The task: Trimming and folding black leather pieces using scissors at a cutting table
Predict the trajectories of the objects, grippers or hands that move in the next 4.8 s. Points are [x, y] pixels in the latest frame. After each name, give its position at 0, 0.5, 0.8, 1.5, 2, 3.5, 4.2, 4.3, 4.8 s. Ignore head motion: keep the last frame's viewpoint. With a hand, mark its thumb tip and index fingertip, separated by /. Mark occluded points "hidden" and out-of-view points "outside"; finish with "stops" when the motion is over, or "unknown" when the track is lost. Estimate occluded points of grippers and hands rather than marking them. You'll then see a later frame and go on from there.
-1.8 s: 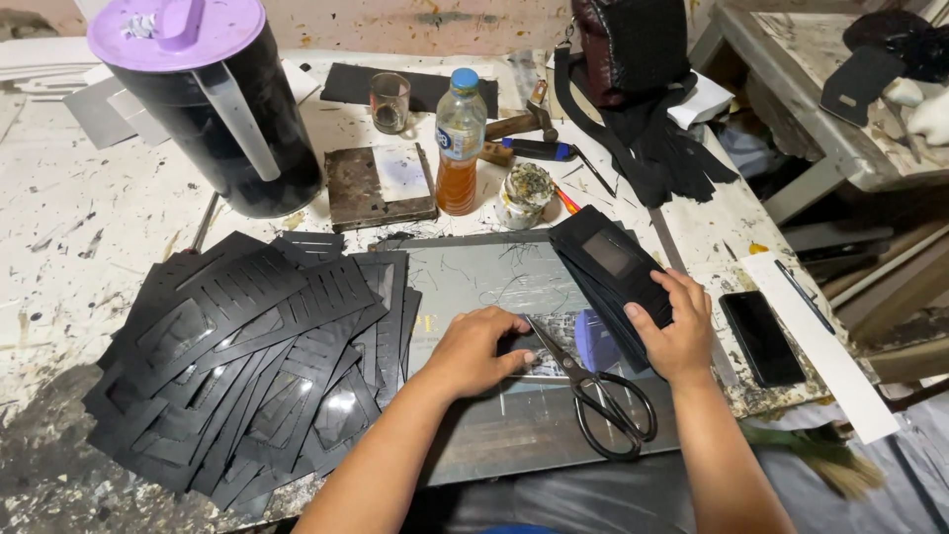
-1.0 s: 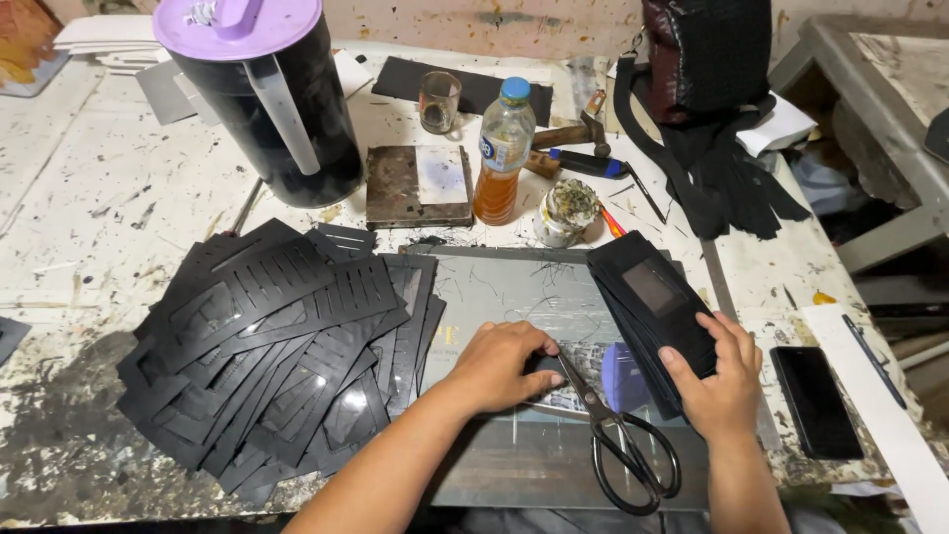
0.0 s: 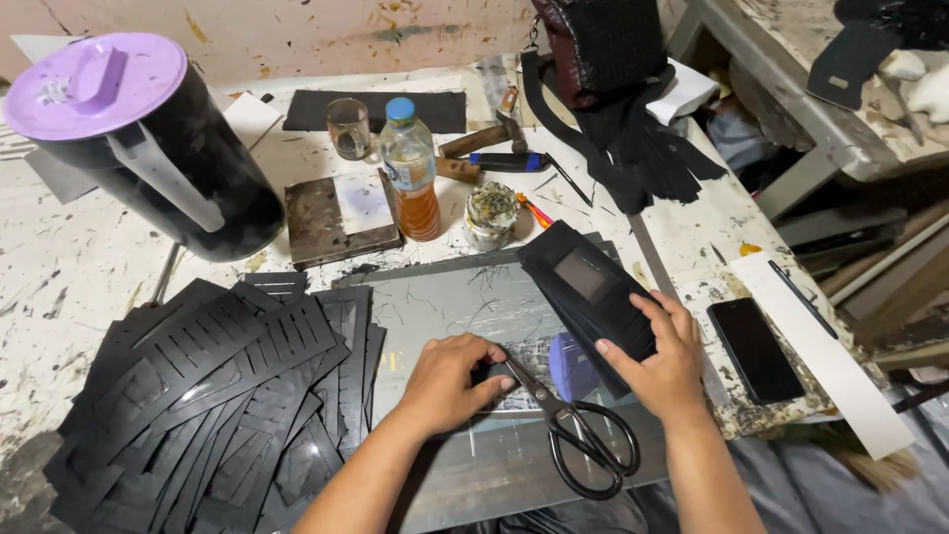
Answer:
black leather wallet panel with clear window and card slots: [172, 359] [172, 359] [172, 359] [172, 359] [172, 359] [172, 359] [167, 373] [169, 357] [538, 410]
left hand: [508, 384]/[501, 361] [508, 384]/[502, 362] [507, 383]/[502, 362] [508, 380]/[498, 361] [507, 375]/[499, 353] [505, 381]/[503, 356] [210, 375]/[163, 348] [186, 369]/[177, 355] [463, 412]/[499, 406]
right hand: [599, 347]/[635, 300] [606, 341]/[636, 298] [614, 338]/[637, 298] [618, 333]/[633, 294] [617, 339]/[634, 299] [602, 351]/[623, 304] [604, 358]/[629, 309] [610, 354]/[636, 307] [561, 313]/[478, 375]

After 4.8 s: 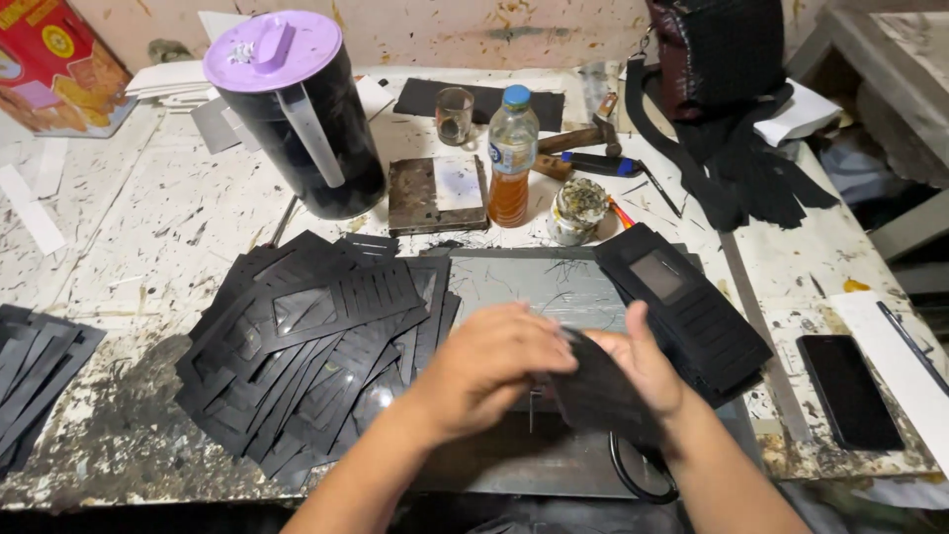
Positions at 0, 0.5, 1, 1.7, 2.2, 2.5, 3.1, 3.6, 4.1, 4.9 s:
black leather wallet panel with clear window and card slots: [598, 389] [578, 324] [555, 328] [513, 386] [572, 370] [566, 377] [526, 381] [549, 374] [560, 383] [559, 381]
left hand: [533, 366]/[568, 366] [529, 298]/[515, 255] [514, 289]/[521, 285] [545, 312]/[562, 310] [541, 311]/[554, 306] [549, 316]/[560, 317] [548, 311]/[558, 314] [553, 310]/[562, 319] [562, 317]/[567, 327] [562, 314]/[564, 330]
right hand: [635, 304]/[543, 350] [596, 296]/[579, 280] [580, 322]/[554, 305] [568, 307]/[570, 280] [573, 303]/[571, 310] [571, 312]/[573, 322] [591, 311]/[590, 315] [570, 313]/[586, 310] stops

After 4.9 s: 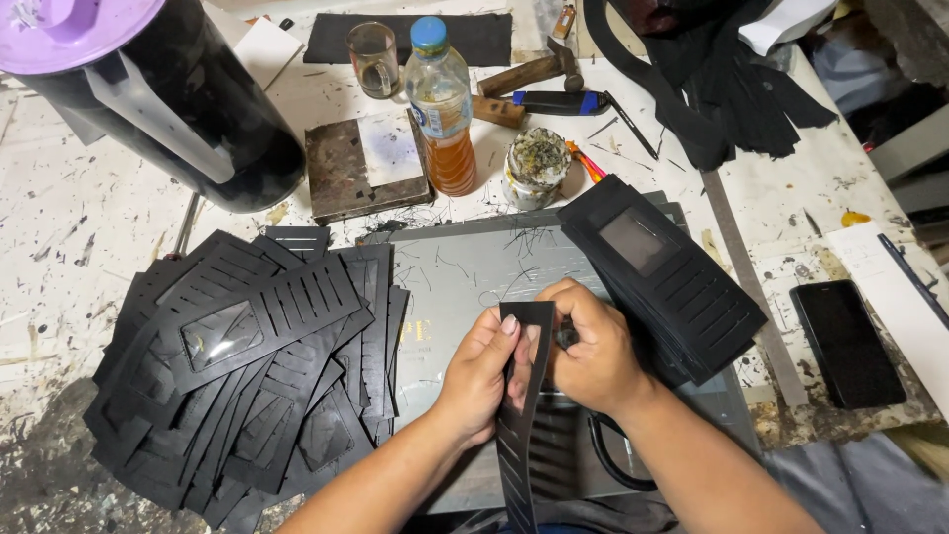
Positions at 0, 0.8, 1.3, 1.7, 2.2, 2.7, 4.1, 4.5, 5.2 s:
black leather wallet panel with clear window and card slots: [519, 408] [502, 394] [487, 398] [497, 400] [501, 401] [500, 399] [494, 404] [537, 419] [483, 405]
left hand: [516, 321]/[521, 337] [502, 311]/[503, 328] [486, 308]/[487, 321] [493, 312]/[500, 322] [503, 309]/[515, 334] [505, 312]/[515, 335] [494, 314]/[502, 324] [513, 335]/[521, 333] [493, 311]/[503, 314]
right hand: [523, 330]/[546, 330] [556, 318]/[555, 317] [540, 317]/[548, 299] [538, 308]/[537, 313] [563, 311]/[562, 314] [572, 305]/[565, 316] [546, 308]/[537, 310] [534, 312]/[539, 331] [530, 325]/[541, 311]

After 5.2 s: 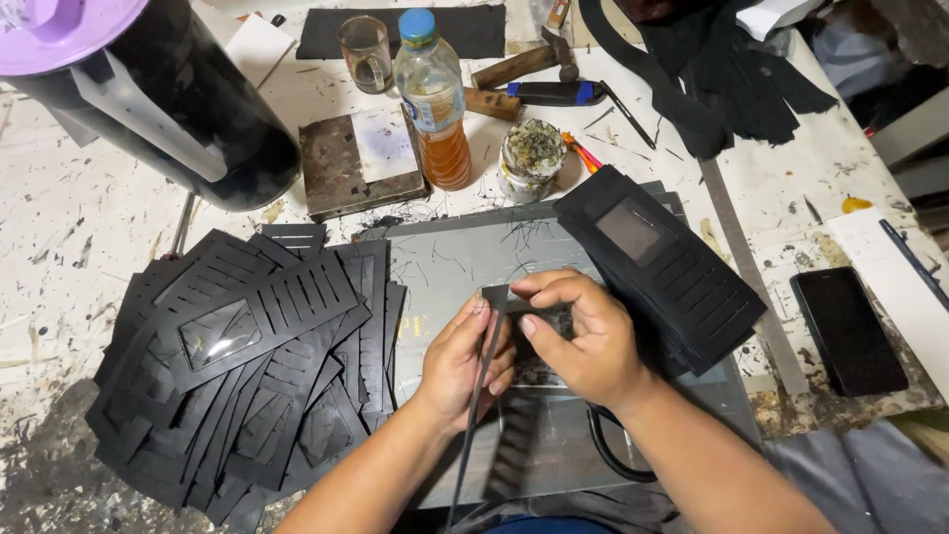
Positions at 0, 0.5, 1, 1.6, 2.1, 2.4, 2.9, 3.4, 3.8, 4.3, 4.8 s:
black leather wallet panel with clear window and card slots: [476, 400] [482, 397] [502, 406] [472, 408] [474, 405] [499, 402] [511, 408] stops
left hand: [486, 305]/[496, 308] [488, 305]/[497, 317] [504, 313]/[519, 339] [486, 321]/[491, 329] [486, 307]/[504, 306] [493, 308]/[504, 320] [498, 308]/[510, 330] [502, 309]/[514, 332] stops
right hand: [523, 319]/[533, 305] [514, 310]/[511, 304] [557, 325]/[561, 320] [528, 326]/[529, 325] [510, 324]/[515, 298] [511, 313]/[532, 312] [515, 318]/[542, 333] stops

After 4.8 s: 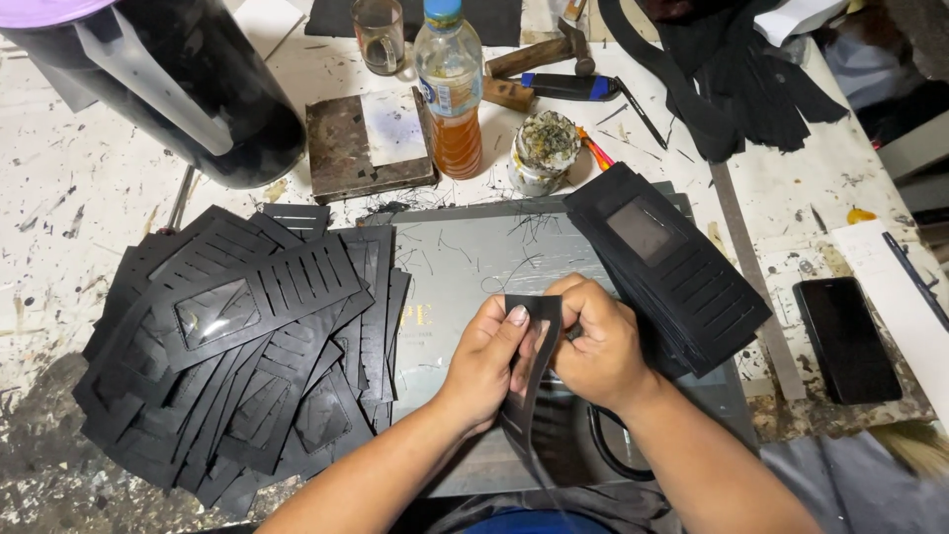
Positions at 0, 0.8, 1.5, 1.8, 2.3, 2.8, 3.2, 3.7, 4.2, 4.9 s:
left hand: [520, 304]/[528, 332] [523, 307]/[529, 325] [519, 301]/[530, 331] [517, 302]/[526, 324] [516, 300]/[525, 317] [515, 302]/[527, 318] [516, 301]/[526, 321] [516, 301]/[526, 320] [515, 301]/[527, 320] [511, 304]/[520, 312]

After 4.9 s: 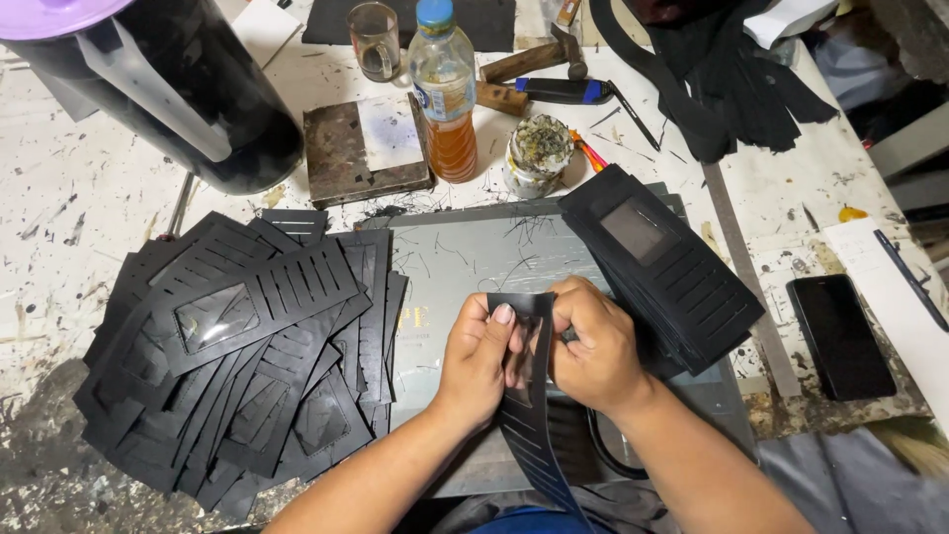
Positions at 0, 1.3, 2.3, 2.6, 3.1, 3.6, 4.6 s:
black leather wallet panel with clear window and card slots: [525, 403] [524, 397] [520, 365] [521, 370] [528, 359] [527, 363] [515, 365]
left hand: [503, 307]/[513, 316] [496, 308]/[503, 314] [498, 320]/[509, 299] [501, 324]/[503, 316] [494, 320]/[507, 295] [504, 317]/[511, 309] [466, 306]/[469, 306]
right hand: [533, 315]/[559, 338] [533, 318]/[562, 331] [532, 310]/[536, 353] [529, 314]/[537, 357] [540, 301]/[544, 345] [536, 302]/[541, 344] [525, 334]/[513, 308]

